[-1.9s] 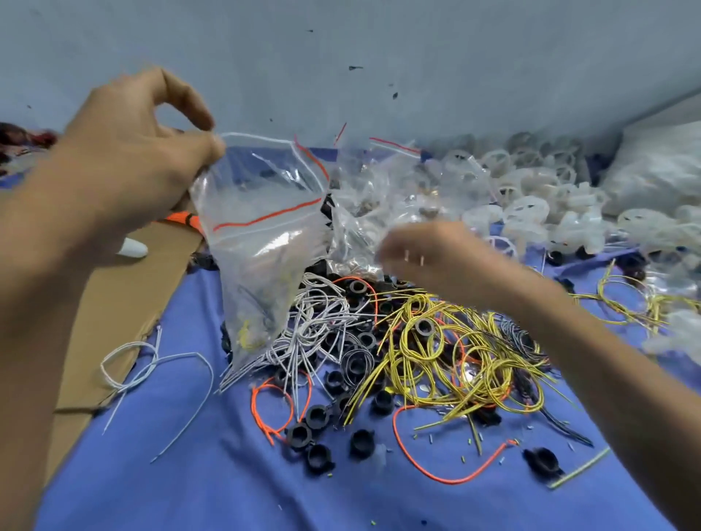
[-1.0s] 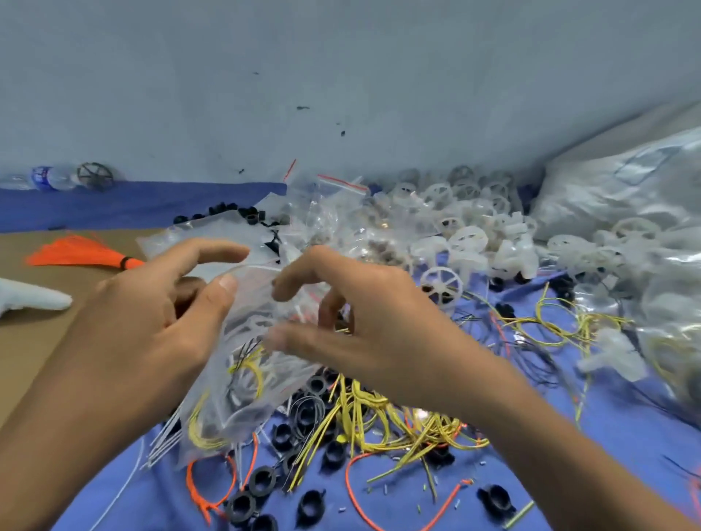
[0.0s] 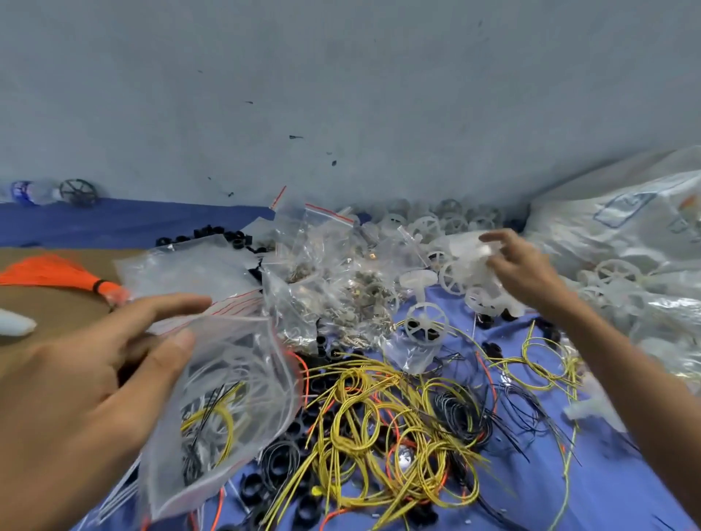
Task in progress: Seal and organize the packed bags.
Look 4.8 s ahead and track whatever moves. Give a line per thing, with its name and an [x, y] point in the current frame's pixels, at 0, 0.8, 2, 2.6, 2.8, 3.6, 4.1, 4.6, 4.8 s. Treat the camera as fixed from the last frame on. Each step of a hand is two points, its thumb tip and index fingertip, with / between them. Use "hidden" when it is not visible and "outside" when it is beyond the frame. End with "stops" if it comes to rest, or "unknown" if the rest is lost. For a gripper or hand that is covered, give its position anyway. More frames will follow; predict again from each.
clear zip bag with red seal: [219, 407] [191, 416] [154, 414] [155, 378] [165, 379] [197, 411] [221, 397] [201, 421] [198, 415]
white plastic wheel part: [473, 261] [288, 380] [148, 461] [156, 444] [162, 449] [151, 473] [184, 459] [179, 460] [175, 458]
small bag of metal hardware: hidden hidden hidden hidden hidden hidden [310, 209] [260, 303] [260, 305]
left hand: [175, 342]/[187, 292] [180, 308]/[201, 313] [69, 434]/[81, 403] [55, 324]/outside [63, 323]/[19, 318] [144, 347]/[197, 306] [180, 334]/[225, 285] [163, 333]/[223, 281] [177, 328]/[217, 278]
right hand: [491, 259]/[481, 241] [291, 352]/[261, 331] [214, 274]/[197, 282] [232, 264]/[200, 254] [233, 242]/[228, 238] [307, 311]/[305, 307] [365, 187]/[364, 185] [300, 231]/[300, 230] [257, 240]/[275, 229]

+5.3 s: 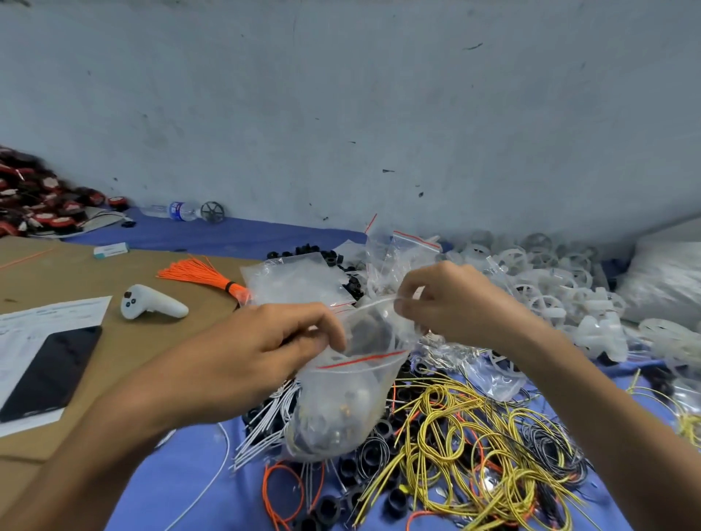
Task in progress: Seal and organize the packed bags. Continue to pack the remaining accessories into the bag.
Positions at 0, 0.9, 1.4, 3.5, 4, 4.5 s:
clear zip bag with red seal: [345, 383] [385, 386] [382, 398] hidden hidden hidden
small bag of metal hardware: [348, 389] [391, 413] [382, 415] hidden hidden hidden
left hand: [335, 329]/[350, 348] [317, 329]/[318, 323] [324, 323]/[317, 300] unknown
right hand: [395, 302]/[400, 312] [438, 296]/[442, 307] [323, 325]/[324, 311] unknown

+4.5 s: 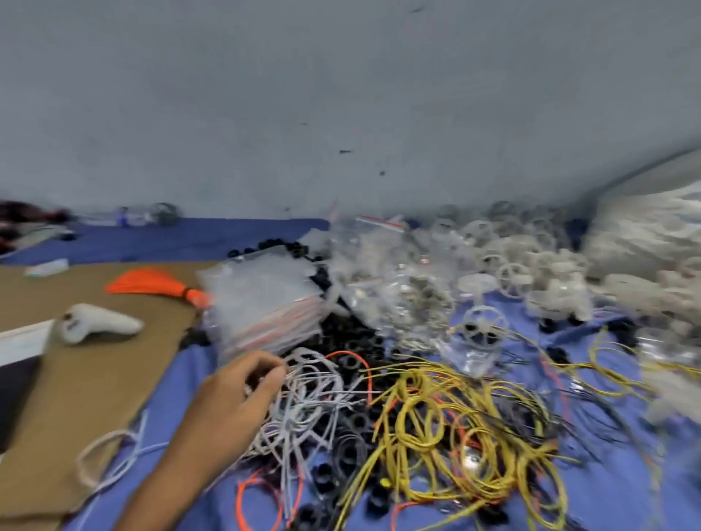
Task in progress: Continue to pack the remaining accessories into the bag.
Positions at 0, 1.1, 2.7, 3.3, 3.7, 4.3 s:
clear zip bag with red seal: [263, 301] hidden [334, 400] [305, 444] [300, 434] [304, 433]
coiled yellow wire: hidden hidden hidden hidden [430, 415] [497, 370]

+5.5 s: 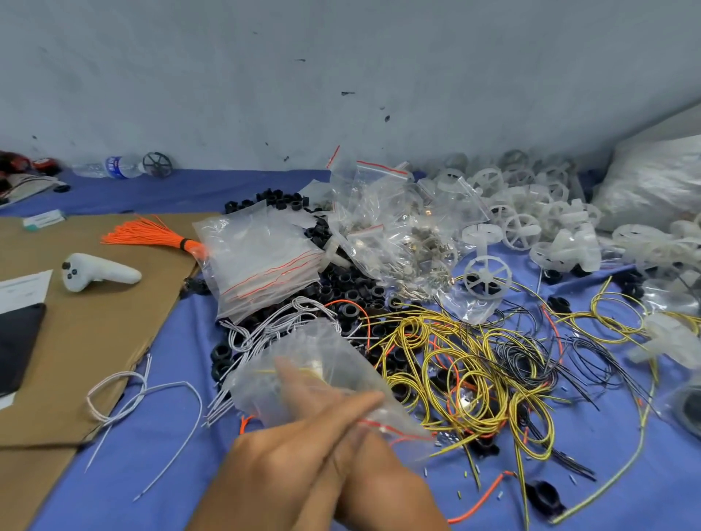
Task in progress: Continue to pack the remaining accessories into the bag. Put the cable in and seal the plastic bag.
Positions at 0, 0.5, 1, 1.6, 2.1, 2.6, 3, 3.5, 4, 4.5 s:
clear zip bag with red seal: hidden hidden [203, 392] [339, 283] [358, 355] [360, 348] [379, 383] [384, 385] [390, 384] [383, 380]
coiled yellow wire: hidden hidden [230, 400] [322, 294] [350, 355] [338, 343] [406, 394] [410, 395] [412, 398] hidden
coiled white cable: hidden [308, 319] [321, 291] [493, 326] hidden hidden hidden hidden hidden hidden
coiled black wire: hidden hidden hidden hidden [536, 360] [536, 360] [526, 358] [602, 323] [544, 340] [410, 405]

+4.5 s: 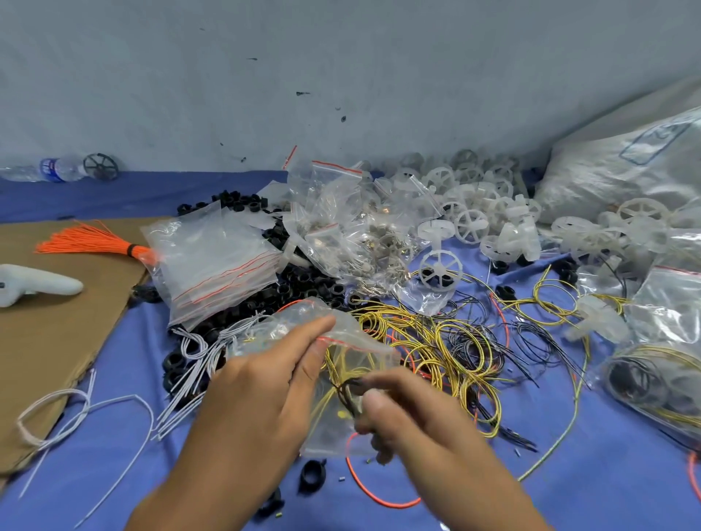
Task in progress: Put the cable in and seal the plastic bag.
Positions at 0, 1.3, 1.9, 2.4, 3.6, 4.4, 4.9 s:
clear zip bag with red seal: [329, 372] [333, 393] [310, 349] [254, 277] [304, 310] [291, 319] [296, 317]
coiled black wire: [353, 394] [333, 394] [317, 367] hidden hidden hidden hidden
black plastic ring: hidden [475, 452] [291, 356] hidden hidden hidden hidden
white plastic wheel part: [440, 270] [440, 270] [440, 270] [440, 270] [424, 183] [284, 377] [283, 378]
white plastic wheel part: [598, 320] [598, 320] [598, 320] [598, 320] [598, 320] [598, 320] [602, 294]
left hand: [330, 339]/[351, 317] [317, 338]/[331, 321] [285, 268]/[306, 256] [238, 166]/[247, 201] [280, 210]/[292, 234] [256, 200]/[269, 209] [281, 221]/[294, 224]
right hand: [356, 395]/[347, 387] [480, 477]/[465, 441] [394, 410]/[378, 370] [441, 401]/[423, 386] [457, 180]/[418, 159] [590, 285]/[575, 290] [595, 281]/[580, 267]

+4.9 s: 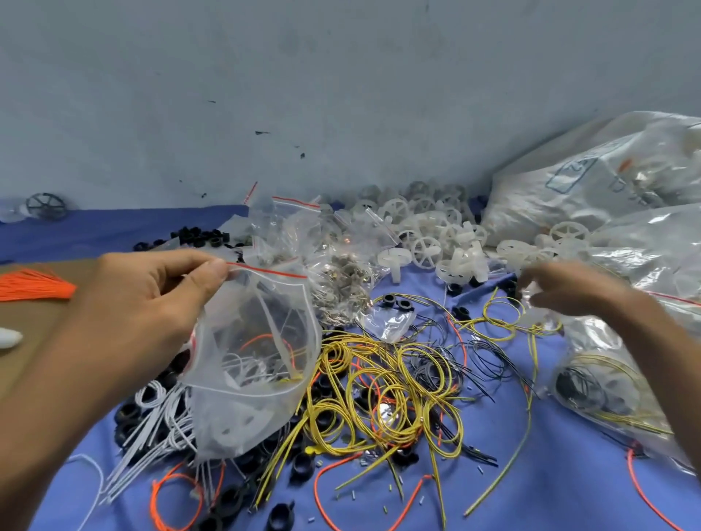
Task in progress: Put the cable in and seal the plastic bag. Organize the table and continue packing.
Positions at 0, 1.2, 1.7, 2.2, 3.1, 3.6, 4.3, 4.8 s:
clear zip bag with red seal: [252, 356] [194, 303] [211, 321] [268, 332] [255, 359] [277, 353] [298, 370] [293, 396]
white plastic wheel part: [241, 418] [203, 367] [201, 387] [252, 387] hidden hidden hidden hidden
white plastic wheel part: [537, 310] hidden [198, 353] hidden hidden hidden hidden hidden
small bag of metal hardware: hidden [329, 276] [305, 246] [275, 160] [265, 363] [279, 341] [299, 401] [294, 407]
left hand: [235, 264]/[247, 266] [126, 186]/[160, 202] [162, 226]/[182, 229] [226, 241]/[240, 257] [234, 250]/[246, 266] [226, 439]/[241, 377] [221, 338]/[226, 297] [228, 332]/[231, 328]
right hand: [533, 298]/[520, 286] [337, 292]/[324, 287] [315, 237]/[315, 243] [294, 133]/[275, 135] [242, 344]/[242, 346] [290, 275]/[299, 286] [296, 271]/[296, 270] [231, 320]/[237, 319]

